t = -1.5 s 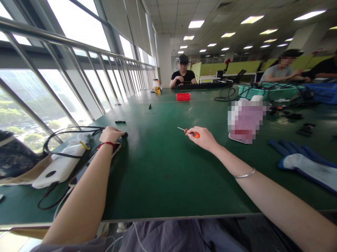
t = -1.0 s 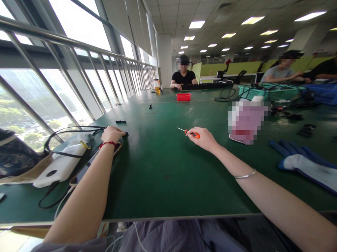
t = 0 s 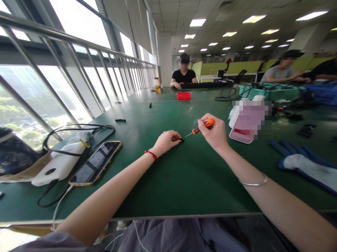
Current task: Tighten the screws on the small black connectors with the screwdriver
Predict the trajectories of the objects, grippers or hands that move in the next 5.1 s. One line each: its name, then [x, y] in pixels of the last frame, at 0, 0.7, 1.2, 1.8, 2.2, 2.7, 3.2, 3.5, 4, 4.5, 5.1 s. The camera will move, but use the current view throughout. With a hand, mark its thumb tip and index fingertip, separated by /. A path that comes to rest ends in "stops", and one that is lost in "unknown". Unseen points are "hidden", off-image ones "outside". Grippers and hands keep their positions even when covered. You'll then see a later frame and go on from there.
right hand: [199, 122]/[203, 128] [197, 125]/[199, 123] [194, 127]/[198, 116] [198, 124]/[200, 129] [197, 124]/[200, 130] [199, 124]/[201, 123] [196, 125]/[198, 122] [195, 124]/[198, 125] [194, 127]/[195, 121] [193, 128]/[195, 118] [191, 127]/[194, 123]

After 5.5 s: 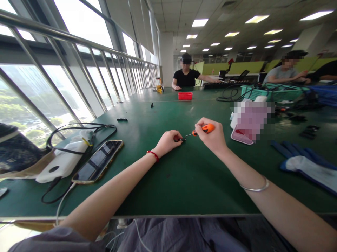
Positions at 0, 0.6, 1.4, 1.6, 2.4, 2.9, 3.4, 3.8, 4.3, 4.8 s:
orange and black screwdriver: [200, 131] [196, 133] [195, 134] [194, 132] [193, 132] [193, 128] [193, 129] [193, 132] stops
right hand: [196, 126]/[199, 132] [193, 130]/[194, 134] [191, 129]/[193, 123] [192, 130]/[193, 122] [191, 130]/[191, 122] [192, 129]/[193, 120] [190, 131]/[193, 117] [189, 132]/[192, 118] [188, 131]/[190, 124] [188, 130]/[189, 130]

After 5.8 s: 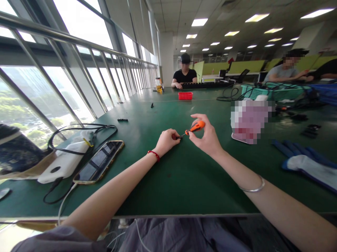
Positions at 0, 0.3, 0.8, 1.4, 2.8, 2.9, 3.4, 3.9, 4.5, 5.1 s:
orange and black screwdriver: [192, 129] [192, 131] [193, 130] [200, 131] [199, 131] [199, 131] [197, 130] [196, 128] [196, 133] [195, 129]
right hand: [190, 133]/[192, 118] [190, 131]/[191, 123] [189, 132]/[192, 119] [201, 127]/[199, 132] [196, 123]/[198, 123] [196, 124]/[197, 128] [195, 127]/[196, 123] [195, 130]/[196, 118] [192, 128]/[194, 124] [193, 130]/[195, 118]

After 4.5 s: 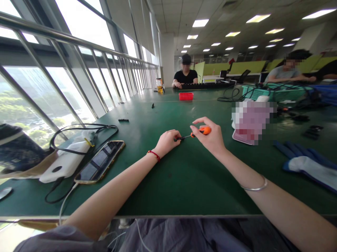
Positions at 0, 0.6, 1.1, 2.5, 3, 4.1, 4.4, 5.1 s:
right hand: [193, 128]/[194, 124] [194, 131]/[196, 118] [192, 130]/[195, 122] [194, 129]/[194, 123] [193, 131]/[195, 118] [193, 128]/[194, 125] [192, 130]/[195, 119] [192, 130]/[197, 117]

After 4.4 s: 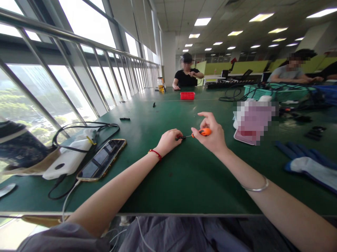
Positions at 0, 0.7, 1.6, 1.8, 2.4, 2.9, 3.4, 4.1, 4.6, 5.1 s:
orange and black screwdriver: [198, 134] [197, 128] [196, 131] [197, 133] [196, 129] [202, 124] [193, 132] [192, 134] stops
left hand: [180, 140]/[182, 139] [179, 140]/[182, 139] [179, 140]/[182, 139] [179, 140]/[182, 139] [179, 140]/[182, 139] [181, 139]/[182, 138] [187, 139]/[186, 137] stops
right hand: [194, 130]/[197, 119] [194, 130]/[199, 116] [193, 130]/[199, 116] [193, 129]/[194, 125] [192, 131]/[198, 115] [196, 127]/[195, 126] [190, 137]/[189, 135] stops

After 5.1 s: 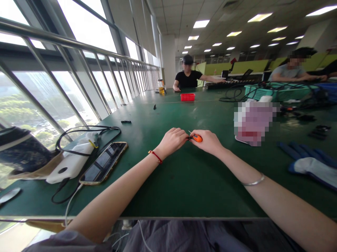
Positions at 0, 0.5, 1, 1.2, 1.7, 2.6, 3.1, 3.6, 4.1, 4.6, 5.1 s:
small black connector: [189, 138] [187, 137] [186, 140] [186, 141] [184, 137] [176, 144] stops
left hand: [188, 139]/[187, 139] [186, 139]/[186, 139] [184, 142]/[184, 142] [185, 143]/[185, 142] [184, 139]/[182, 139] [180, 142]/[177, 144] stops
right hand: [191, 140]/[191, 139] [191, 139]/[190, 137] [190, 142]/[189, 140] [190, 141]/[190, 140] [192, 137]/[190, 136] [195, 131]/[198, 135] [194, 131]/[197, 136] [194, 130]/[198, 136] [194, 128]/[198, 135] [193, 130]/[194, 128] [191, 132]/[195, 128]

